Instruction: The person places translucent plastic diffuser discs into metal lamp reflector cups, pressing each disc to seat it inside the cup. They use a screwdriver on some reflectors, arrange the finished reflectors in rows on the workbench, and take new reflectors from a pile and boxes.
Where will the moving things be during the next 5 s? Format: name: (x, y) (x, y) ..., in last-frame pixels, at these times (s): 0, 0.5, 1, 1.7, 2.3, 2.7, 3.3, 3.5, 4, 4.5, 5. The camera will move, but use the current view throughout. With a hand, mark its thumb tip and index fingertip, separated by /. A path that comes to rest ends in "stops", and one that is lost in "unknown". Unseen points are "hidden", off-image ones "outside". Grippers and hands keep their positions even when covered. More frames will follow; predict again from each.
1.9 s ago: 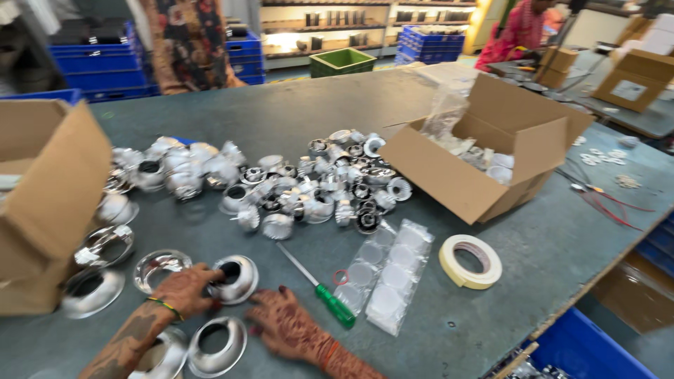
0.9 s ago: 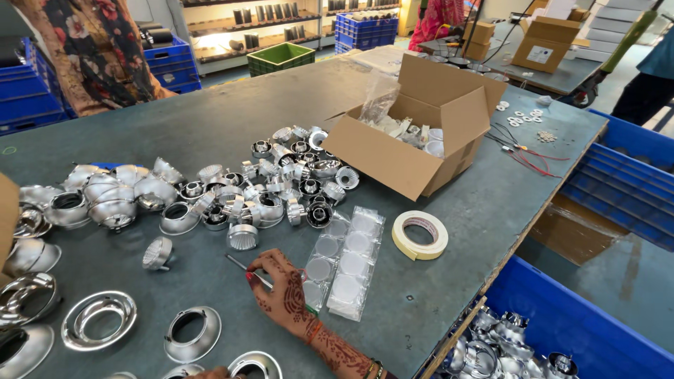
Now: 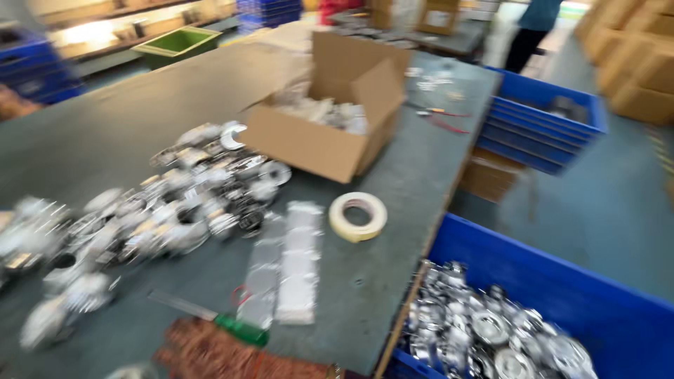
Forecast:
silver reflector cup: outside outside outside outside outside outside outside outside (121, 359) outside (163, 376)
small chrome reflector with white face: (90, 292) (90, 292) (90, 292) (110, 300) (120, 304) (125, 301) stops
small ribbed chrome reflector: (44, 324) (44, 324) (44, 324) hidden hidden (55, 306) (69, 316) stops

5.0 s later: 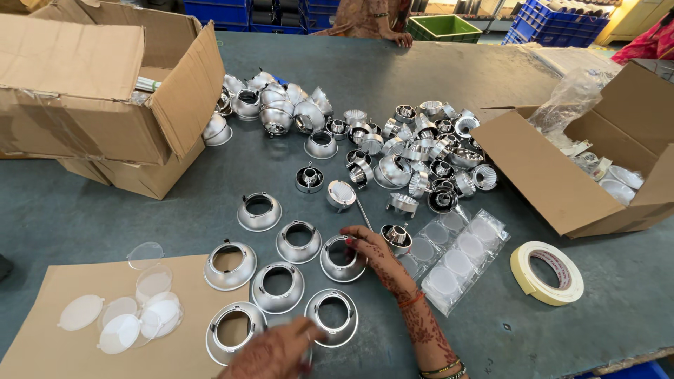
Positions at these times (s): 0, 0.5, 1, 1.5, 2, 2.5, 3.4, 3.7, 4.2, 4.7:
silver reflector cup: (343, 258) (334, 269) stops
silver reflector cup: (305, 325) (278, 367) stops
stack of translucent discs: (160, 314) (160, 314) (171, 309) (169, 316) (176, 249) (227, 254) (253, 254) (254, 264) (247, 255) (241, 263)
left hand: (301, 341)/(320, 344) (248, 332)/(263, 296) (186, 330)/(170, 283) (192, 320)/(178, 298) (195, 253)/(187, 245) (238, 248)/(245, 238) (277, 254)/(274, 251) (253, 248)/(269, 245) (252, 255)/(268, 232) (239, 249)/(264, 235)
right hand: (350, 242)/(340, 231) (351, 246)/(343, 229) (351, 252)/(343, 237) (352, 253)/(343, 237) (351, 240)/(345, 228) (352, 239)/(346, 230) (280, 265)/(289, 245) (294, 260)/(289, 251) (263, 278)/(276, 235) (264, 282)/(267, 239)

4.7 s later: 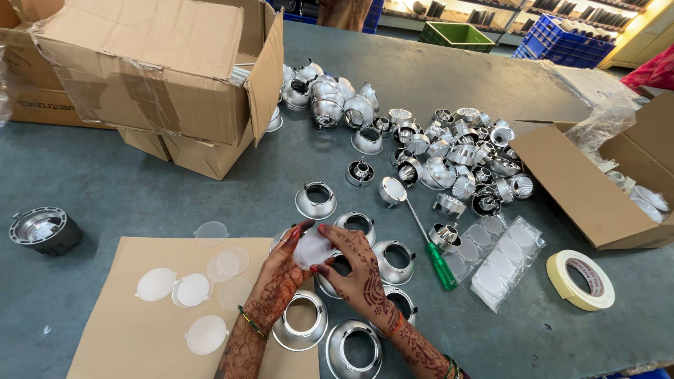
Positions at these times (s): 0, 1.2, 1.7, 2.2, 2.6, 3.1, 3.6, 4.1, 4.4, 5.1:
stack of translucent discs: (312, 248) (263, 244) (268, 244) (268, 243) (266, 243) (267, 241) (266, 243) (267, 246) (268, 240) (307, 249)
left hand: (292, 235)/(312, 223) (275, 225)/(274, 225) (273, 225)/(275, 226) (272, 224)/(274, 224) (272, 224)/(273, 223) (272, 222)/(273, 221) (272, 224)/(272, 225) (269, 226)/(272, 226) (267, 233)/(263, 214) (311, 248)/(305, 241)
right hand: (315, 269)/(322, 228) (315, 295)/(296, 287) (309, 300)/(301, 294) (312, 297)/(303, 292) (313, 297)/(304, 293) (312, 297)/(304, 293) (312, 308)/(301, 298) (334, 308)/(311, 307) (326, 309)/(314, 309) (332, 257)/(332, 233)

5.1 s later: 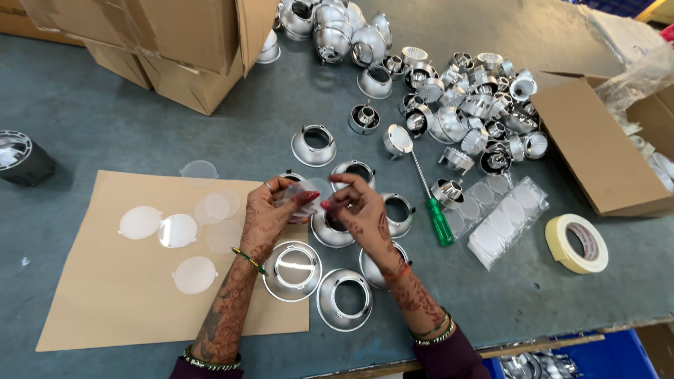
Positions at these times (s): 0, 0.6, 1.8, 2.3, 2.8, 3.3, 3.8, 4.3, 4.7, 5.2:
stack of translucent discs: (302, 197) (240, 190) hidden hidden hidden hidden hidden hidden hidden hidden
translucent diffuser disc: (318, 193) (326, 192) (293, 180) (295, 178) (297, 179) stops
left hand: (307, 196)/(301, 188) (237, 163)/(238, 172) (263, 182)/(275, 176) (267, 180)/(277, 174) (292, 200)/(279, 166) (304, 205)/(284, 168) stops
right hand: (329, 207)/(330, 181) (338, 194)/(333, 177) (306, 174)/(295, 159) (313, 175)/(300, 160) (317, 179)/(303, 158) (313, 178)/(303, 161) (315, 179)/(308, 163) (316, 179)/(308, 163) (322, 180)/(306, 163) (313, 184)/(307, 169)

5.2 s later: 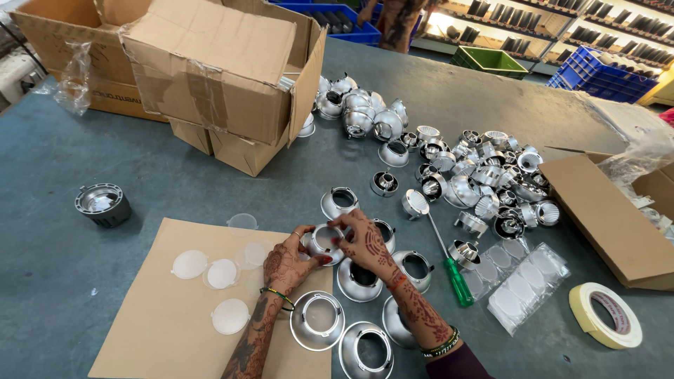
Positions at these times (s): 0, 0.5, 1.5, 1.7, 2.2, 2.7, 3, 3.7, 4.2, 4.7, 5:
stack of translucent discs: hidden hidden hidden hidden hidden hidden (332, 276) (345, 256) (328, 247) (276, 240) (296, 248)
translucent diffuser disc: hidden hidden hidden hidden hidden hidden hidden hidden (359, 253) (403, 237) (376, 253)
left hand: (330, 262)/(314, 230) (329, 259)/(314, 227) (319, 263)/(303, 232) (296, 235)/(289, 220) (334, 257)/(333, 229) (336, 254)/(339, 235) (335, 250)/(345, 242) (338, 259)/(338, 242) (328, 258)/(326, 236) (266, 227)/(284, 216) (302, 236)/(311, 241)
right hand: (337, 242)/(331, 227) (334, 241)/(328, 233) (342, 259)/(326, 248) (344, 268)/(332, 243) (323, 297)/(328, 256) (321, 307)/(329, 258) (327, 303)/(338, 257) (343, 280)/(353, 237) (356, 273)/(362, 237) (407, 243)/(406, 222) (384, 256)/(377, 236)

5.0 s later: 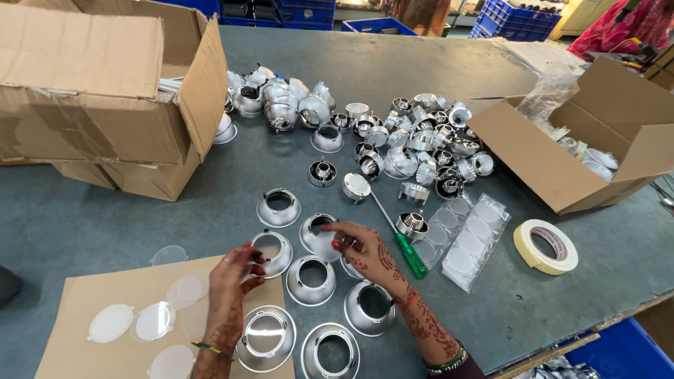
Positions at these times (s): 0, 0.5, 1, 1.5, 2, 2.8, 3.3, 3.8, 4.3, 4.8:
silver reflector cup: (311, 280) (309, 283) (311, 290) (314, 298) (314, 290) (314, 292) (314, 291) (312, 296) (308, 293) (308, 290)
translucent diffuser disc: (327, 245) (324, 246) (324, 246) (322, 256) (318, 274) (317, 283) (315, 286) (314, 289) (310, 287) (309, 284)
left hand: (246, 248)/(259, 250) (298, 295)/(297, 285) (320, 305)/(310, 299) (314, 305)/(292, 259) (317, 311)/(299, 269) (317, 313)/(299, 266) (317, 315)/(300, 271) (311, 318)/(297, 271) (307, 315)/(296, 266) (306, 290)/(295, 243)
right hand: (336, 246)/(324, 228) (329, 244)/(323, 229) (330, 244)/(323, 230) (328, 253)/(322, 236) (325, 269)/(321, 257) (329, 275)/(312, 266) (324, 286)/(312, 244) (329, 286)/(312, 267) (320, 287)/(308, 266) (309, 299)/(293, 290)

